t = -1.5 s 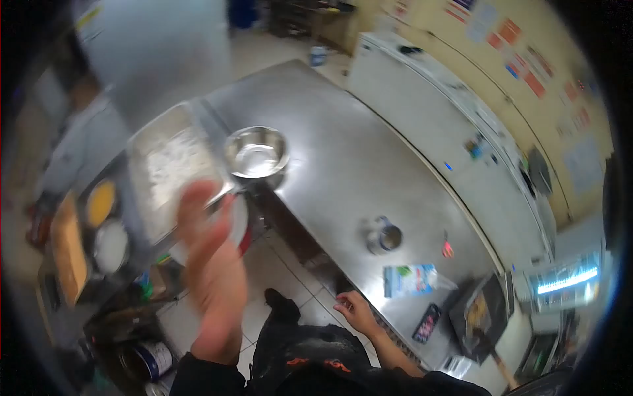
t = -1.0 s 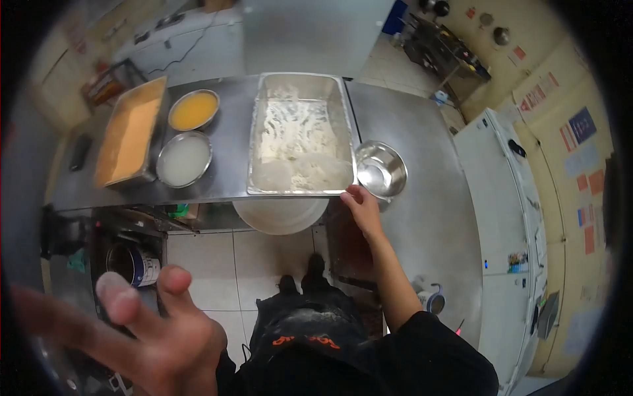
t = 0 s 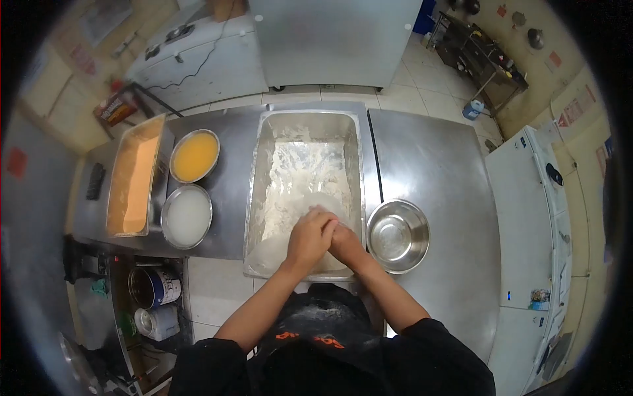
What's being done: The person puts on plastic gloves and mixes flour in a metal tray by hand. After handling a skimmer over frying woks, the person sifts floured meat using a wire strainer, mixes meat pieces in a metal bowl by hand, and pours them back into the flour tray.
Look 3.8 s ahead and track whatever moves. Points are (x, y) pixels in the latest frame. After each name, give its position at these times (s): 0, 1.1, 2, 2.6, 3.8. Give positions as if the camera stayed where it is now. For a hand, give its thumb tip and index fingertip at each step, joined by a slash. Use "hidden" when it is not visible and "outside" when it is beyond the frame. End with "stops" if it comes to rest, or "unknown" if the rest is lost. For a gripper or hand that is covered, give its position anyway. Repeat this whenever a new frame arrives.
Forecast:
left hand: (333, 221)/(331, 216) (333, 241)/(334, 237) (265, 210)/(263, 208) (288, 233)/(289, 218) (286, 175)/(278, 160)
right hand: (323, 236)/(318, 228) (349, 165)/(322, 160) (310, 229)/(315, 231) (298, 217)/(304, 215) (288, 234)/(293, 228)

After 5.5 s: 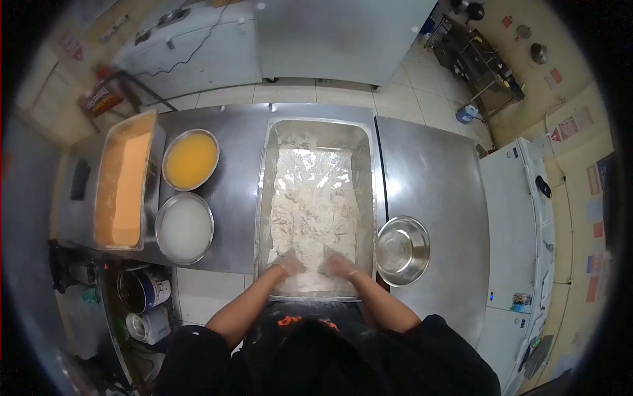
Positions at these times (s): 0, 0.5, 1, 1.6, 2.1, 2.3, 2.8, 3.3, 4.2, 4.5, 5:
left hand: (306, 273)/(294, 257) (298, 271)/(299, 265) (298, 242)/(295, 227) (302, 251)/(306, 225) (306, 239)/(297, 224) (324, 219)/(297, 188) (329, 208)/(300, 184) (309, 249)/(297, 229) (230, 389)/(222, 377) (246, 386)/(242, 376) outside
right hand: (320, 266)/(321, 246) (327, 261)/(322, 256) (321, 242)/(324, 231) (325, 236)/(323, 226) (337, 238)/(336, 228) (336, 241)/(337, 220) (325, 268)/(326, 260) (337, 242)/(335, 233) outside/(312, 390) outside outside

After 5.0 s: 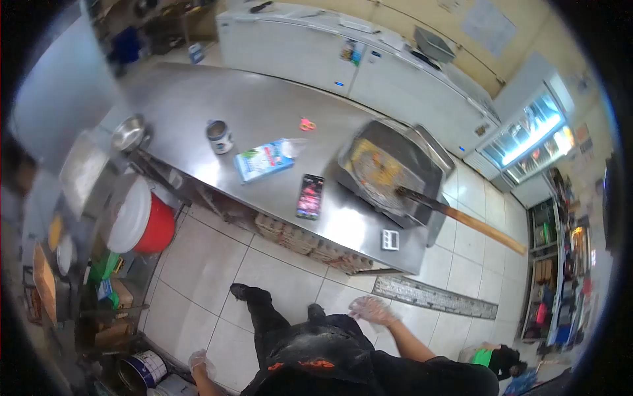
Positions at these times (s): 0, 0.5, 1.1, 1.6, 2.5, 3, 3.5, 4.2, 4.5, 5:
left hand: (202, 349)/(205, 353) (240, 373)/(236, 374) outside outside outside outside outside outside outside outside
right hand: (354, 306)/(352, 309) (410, 325)/(409, 325) outside outside unknown

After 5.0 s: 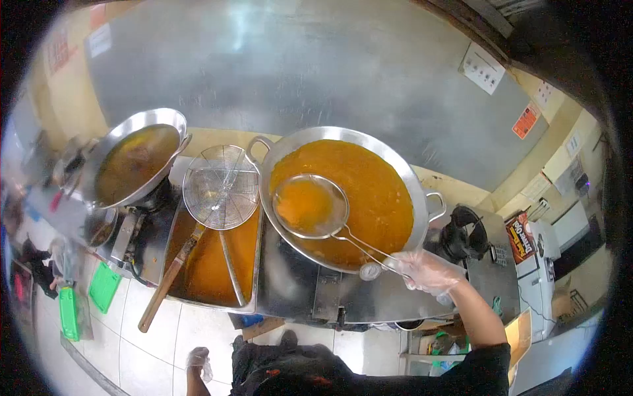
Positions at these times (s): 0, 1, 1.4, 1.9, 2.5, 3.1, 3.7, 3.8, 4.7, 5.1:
fine mesh skimmer with metal handle: (311, 207) (258, 193) (233, 222) (227, 231) (278, 167) (394, 166) (337, 222) (332, 223) (309, 191) (238, 237)
left hand: (207, 351)/(208, 353) (174, 360)/(176, 362) (162, 363)/(164, 367) (171, 365)/(171, 368) (177, 350)/(177, 353) (198, 339)/(199, 341) (207, 355)/(209, 357) (206, 350)/(205, 349) (176, 346)/(177, 347) (111, 307)/(137, 310)
right hand: (393, 263)/(397, 275) (293, 317)/(293, 300) (267, 322)/(265, 303) (263, 334)/(256, 310) (312, 306)/(308, 276) (433, 229)/(433, 225) (413, 247)/(407, 245) (411, 253)/(403, 251) (338, 294)/(335, 293) (254, 333)/(259, 322)

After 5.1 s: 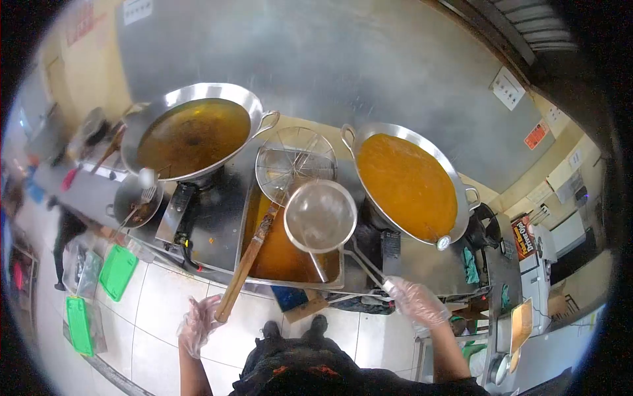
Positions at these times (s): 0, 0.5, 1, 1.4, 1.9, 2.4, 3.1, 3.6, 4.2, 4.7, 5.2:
fine mesh skimmer with metal handle: (320, 216) (281, 246) (282, 245) (282, 245) (282, 245) hidden hidden hidden hidden hidden hidden
wire strainer with wooden handle: (296, 166) (294, 177) (295, 173) (306, 180) (318, 151) (537, 260) (525, 392) outside outside outside outside
left hand: (189, 298)/(216, 298) (224, 316)/(249, 308) (228, 325)/(223, 317) (225, 347)/(222, 349) (317, 348)/(323, 337) outside outside outside outside stops
right hand: (395, 290)/(391, 282) (306, 301)/(304, 293) (330, 291)/(327, 285) (366, 303)/(376, 280) (406, 354)/(402, 341) outside/(488, 395) outside outside outside outside outside

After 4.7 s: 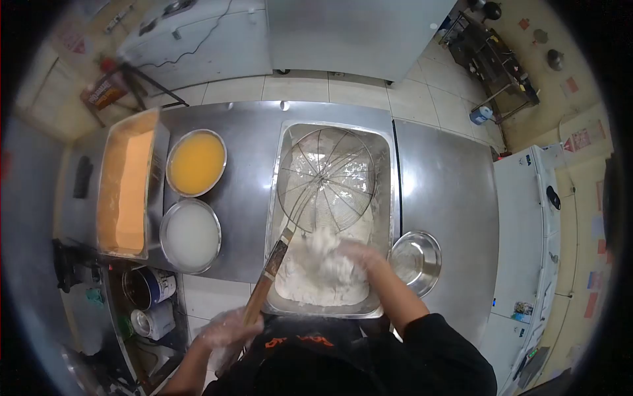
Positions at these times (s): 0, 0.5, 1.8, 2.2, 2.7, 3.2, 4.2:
wire strainer with wooden handle: (325, 180) (321, 191) (323, 204) (321, 202) stops
batch of floured meat pieces: (326, 252) (324, 183) (327, 201) (326, 199) (319, 201) stops
left hand: (263, 325)/(254, 325) (267, 306)/(252, 319) (264, 314)/(259, 320) (265, 312)/(257, 321) (263, 310)/(258, 320) stops
right hand: (326, 251)/(321, 251) (283, 266)/(286, 243) (314, 305)/(323, 273) (327, 255)/(320, 253) (295, 275)/(307, 251) (292, 304)/(292, 290) (285, 310)/(282, 294)

